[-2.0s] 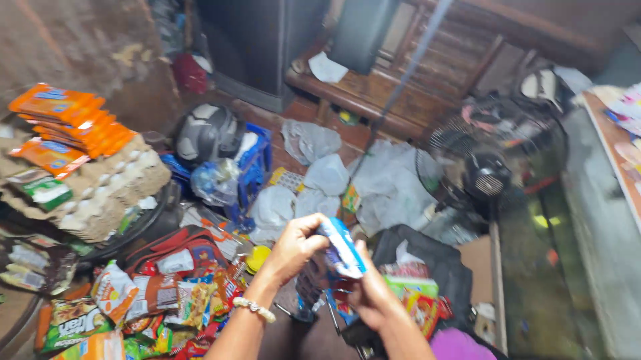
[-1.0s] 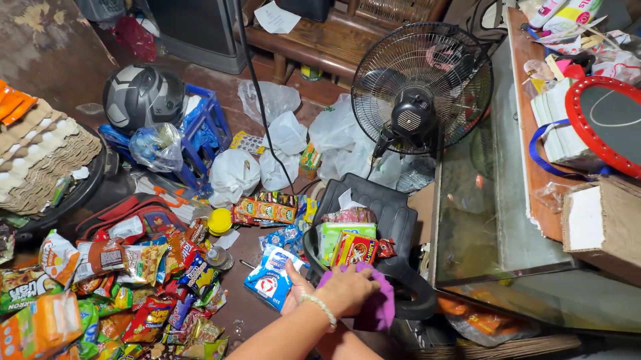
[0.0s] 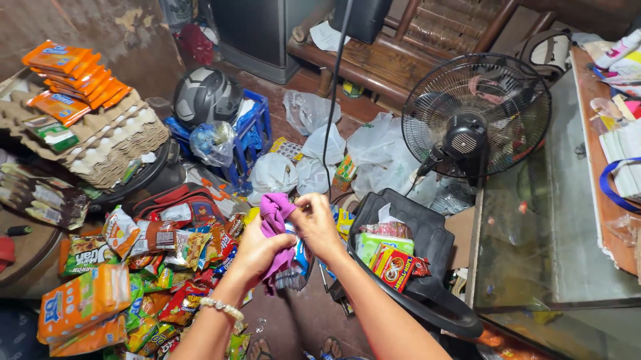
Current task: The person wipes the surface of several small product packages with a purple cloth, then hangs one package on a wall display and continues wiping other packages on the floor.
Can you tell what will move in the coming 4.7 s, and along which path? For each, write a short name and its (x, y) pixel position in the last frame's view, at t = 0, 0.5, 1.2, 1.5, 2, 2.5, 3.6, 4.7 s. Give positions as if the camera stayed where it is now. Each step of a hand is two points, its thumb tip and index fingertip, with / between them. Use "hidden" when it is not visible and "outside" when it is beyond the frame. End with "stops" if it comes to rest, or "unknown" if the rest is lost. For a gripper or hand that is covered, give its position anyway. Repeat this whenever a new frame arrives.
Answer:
purple cloth: (275, 232) (269, 238) (297, 234) (305, 224) (292, 237) (251, 262) (284, 244) (283, 233)
strip of blue and white milk sachets: (294, 256) (298, 225) (306, 237) (310, 242) (316, 250) (311, 243) (310, 241) (306, 223)
left hand: (295, 237)/(288, 214) (286, 230)/(284, 221) (305, 229)/(301, 207) (311, 246)/(290, 209) (296, 236)/(293, 220) (249, 259)/(254, 239) (293, 234)/(289, 222) (285, 241)/(275, 204)
right hand: (294, 211)/(304, 205) (326, 216)/(295, 214) (325, 219)/(292, 217) (322, 216)/(290, 213) (334, 214)/(300, 217) (348, 208)/(314, 205) (326, 208)/(293, 213) (322, 202)/(288, 203)

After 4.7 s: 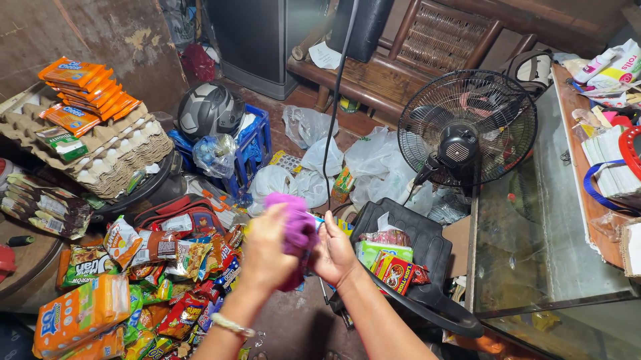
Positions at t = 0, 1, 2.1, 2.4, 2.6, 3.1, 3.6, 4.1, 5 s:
purple cloth: (294, 235) (294, 247) (308, 226) (308, 227) (281, 237) (291, 262) (249, 283) (308, 226) (296, 259)
strip of blue and white milk sachets: (314, 227) (324, 241) (314, 285) (309, 305) (306, 257) (318, 251) (298, 259) (305, 287) (319, 235)
left hand: (296, 243)/(287, 208) (296, 238)/(295, 228) (305, 252)/(308, 212) (308, 261)/(313, 220) (281, 227)/(265, 211) (303, 254)/(302, 241) (259, 267)/(263, 258) (301, 253)/(305, 215) (296, 251)/(297, 236)
right hand: (330, 208)/(297, 208) (348, 212)/(304, 217) (341, 211)/(299, 213) (339, 216)/(297, 216) (334, 219)/(294, 224) (341, 223)/(302, 231) (335, 216)/(298, 223) (339, 211)/(297, 215) (350, 213)/(303, 218)

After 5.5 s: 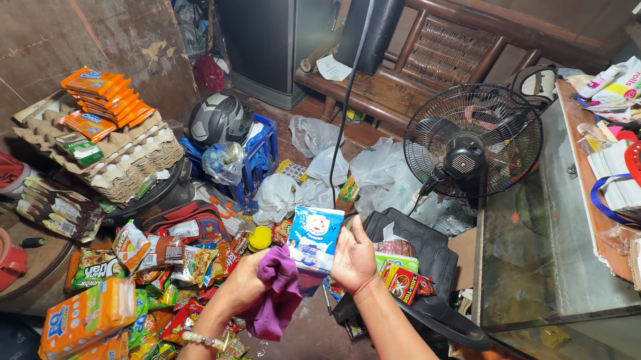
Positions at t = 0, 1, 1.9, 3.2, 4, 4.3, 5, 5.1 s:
purple cloth: (274, 290) (311, 232) (293, 266) (316, 255) (285, 263) (271, 249) (325, 243) (307, 245)
strip of blue and white milk sachets: (314, 241) hidden (324, 270) (336, 237) (324, 245) (319, 238) (317, 331) (326, 240)
left hand: (281, 273)/(289, 264) (315, 256)/(311, 219) (304, 270)/(297, 249) (319, 277)/(313, 241) (284, 267)/(284, 256) (270, 247)/(255, 232) (332, 265)/(318, 224) (317, 255)/(296, 220)
right hand: (357, 214)/(314, 213) (347, 223)/(302, 223) (341, 237)/(310, 250) (330, 239)/(299, 241) (343, 225)/(315, 223) (341, 226)/(312, 224) (326, 240)/(306, 240) (330, 237)/(307, 236)

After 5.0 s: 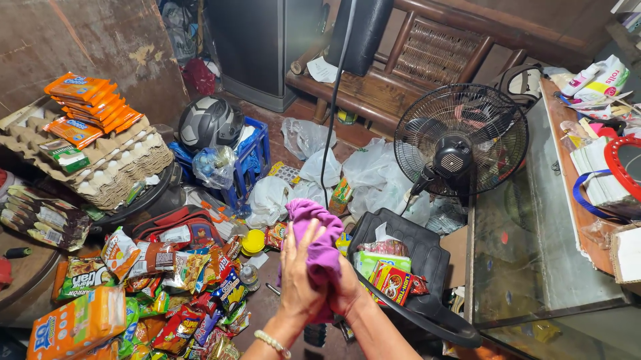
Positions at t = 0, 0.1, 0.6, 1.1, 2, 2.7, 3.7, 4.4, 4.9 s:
purple cloth: (319, 246) (302, 248) (288, 269) (307, 260) (284, 246) (273, 237) (295, 250) (277, 244) (268, 236)
strip of blue and white milk sachets: (312, 334) (321, 243) (310, 248) (314, 223) (314, 243) (307, 226) (312, 236) (316, 246) (300, 253)
left hand: (327, 268)/(313, 227) (312, 258)/(291, 223) (296, 267)/(284, 257) (327, 269)/(313, 245) (290, 248)/(284, 239) (285, 232)/(277, 228) (304, 259)/(296, 237) (291, 249)/(285, 234) (284, 241)/(271, 228)
right hand: (321, 243)/(301, 243) (325, 240)/(303, 239) (325, 228)/(321, 224) (334, 239)/(301, 243) (317, 238)/(306, 225) (311, 256)/(289, 264) (320, 238)/(292, 241) (348, 223)/(308, 220) (304, 261)/(285, 264)

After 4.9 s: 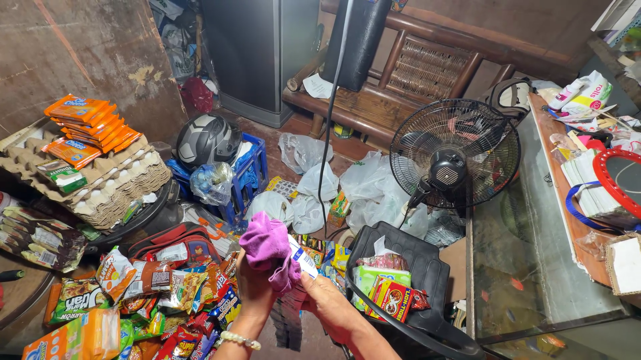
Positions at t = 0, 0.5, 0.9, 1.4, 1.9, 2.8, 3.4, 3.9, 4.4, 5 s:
purple cloth: (269, 249) (289, 265) (286, 263) (270, 266) (269, 249) (297, 263) (257, 259) (261, 240) (292, 245) (300, 250)
strip of blue and white milk sachets: (301, 265) (312, 259) (312, 258) (315, 252) (299, 260) (305, 258) (309, 257) (302, 278) (303, 332) (300, 222)
left hand: (285, 253)/(272, 240) (311, 273)/(297, 240) (298, 272)/(286, 245) (283, 260)/(275, 236) (275, 243)/(270, 238) (309, 280)/(298, 259) (275, 260)/(266, 246) (273, 242)/(267, 239) (312, 278)/(300, 247) (326, 280)/(311, 253)
right hand: (306, 273)/(286, 277) (330, 256)/(293, 257) (332, 249)/(289, 250) (357, 229)/(309, 229) (312, 274)/(283, 273) (334, 257)/(289, 259) (356, 234)/(300, 236) (319, 269)/(292, 268) (344, 242)/(300, 243) (346, 246)/(301, 243)

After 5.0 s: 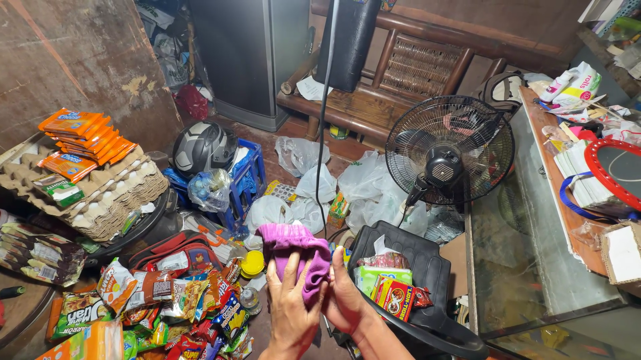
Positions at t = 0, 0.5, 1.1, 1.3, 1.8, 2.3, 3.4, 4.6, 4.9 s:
purple cloth: (297, 255) (269, 262) (274, 248) (271, 243) (240, 252) (283, 250) (273, 263) (249, 258) (304, 269)
strip of blue and white milk sachets: (296, 226) (300, 266) (303, 260) (304, 282) (311, 285) (308, 267) (310, 262) (287, 285) hidden
left hand: (324, 284)/(308, 257) (285, 260)/(281, 252) (290, 243)/(285, 238) (284, 245)/(275, 235) (248, 254)/(233, 236) (299, 261)/(281, 236) (281, 263)/(275, 250) (261, 261)/(240, 248) (318, 297)/(305, 268)
right hand: (342, 249)/(298, 248) (351, 240)/(299, 246) (307, 282)/(295, 275) (320, 260)/(302, 262) (334, 255)/(313, 259) (333, 248)/(295, 250) (355, 235)/(299, 240) (339, 247)/(285, 263) (344, 243)/(291, 251)

